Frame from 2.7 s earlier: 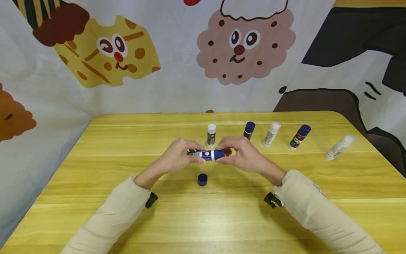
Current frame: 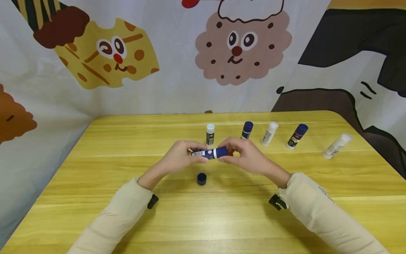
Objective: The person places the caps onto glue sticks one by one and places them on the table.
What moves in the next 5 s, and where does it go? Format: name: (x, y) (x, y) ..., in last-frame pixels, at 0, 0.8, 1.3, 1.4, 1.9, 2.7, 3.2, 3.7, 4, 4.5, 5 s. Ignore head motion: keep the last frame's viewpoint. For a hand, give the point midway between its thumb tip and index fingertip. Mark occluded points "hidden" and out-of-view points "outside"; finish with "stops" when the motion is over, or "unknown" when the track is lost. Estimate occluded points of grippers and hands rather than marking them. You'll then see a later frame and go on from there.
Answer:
blue-labeled glue stick: (204, 155) (226, 136) stops
blue glue stick cap: (222, 152) (236, 127) (232, 126) (232, 127) (230, 128) stops
blue glue stick cap: (201, 179) (201, 179) (201, 179) (201, 179) (201, 179) (201, 179) (201, 179) (201, 179) (201, 178) (201, 176) (193, 160)
left hand: (210, 156) (196, 146) (190, 149) (190, 151) (189, 154) (193, 158) (200, 168) (205, 176) (205, 178) (203, 178) (196, 162)
right hand: (220, 156) (234, 129) (231, 129) (230, 129) (228, 130) (227, 124) (215, 128) (212, 127) (211, 127) (208, 134) (209, 135)

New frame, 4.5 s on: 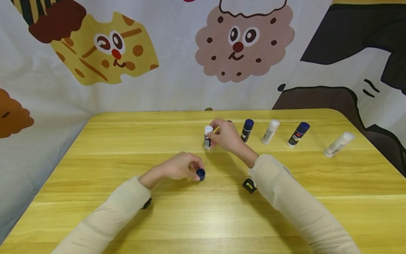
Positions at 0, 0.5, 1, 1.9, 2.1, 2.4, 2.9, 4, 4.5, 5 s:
blue-labeled glue stick: (208, 138) (207, 139) (213, 143) (213, 155) (213, 155) (213, 155) (215, 150) (216, 146) stops
blue glue stick cap: (200, 174) (193, 158) (187, 146) (186, 152) (187, 151) (189, 148) (195, 145) (200, 144) stops
left hand: (203, 176) (196, 160) (191, 148) (190, 154) (191, 153) (194, 150) (202, 145) (203, 144) stops
right hand: (208, 132) (209, 133) (216, 138) (215, 151) (214, 151) (215, 152) (213, 148) (213, 149) (209, 149) (207, 147)

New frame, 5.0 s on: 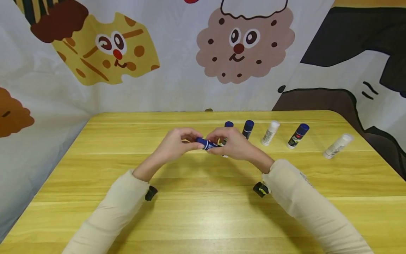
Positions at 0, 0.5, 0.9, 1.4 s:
blue-labeled glue stick: (215, 147) (217, 141) (209, 138) (202, 139)
blue glue stick cap: (202, 143) (209, 130) (208, 126) (203, 129)
left hand: (204, 142) (191, 132) (181, 135) (175, 138)
right hand: (208, 148) (212, 137) (209, 133) (203, 133)

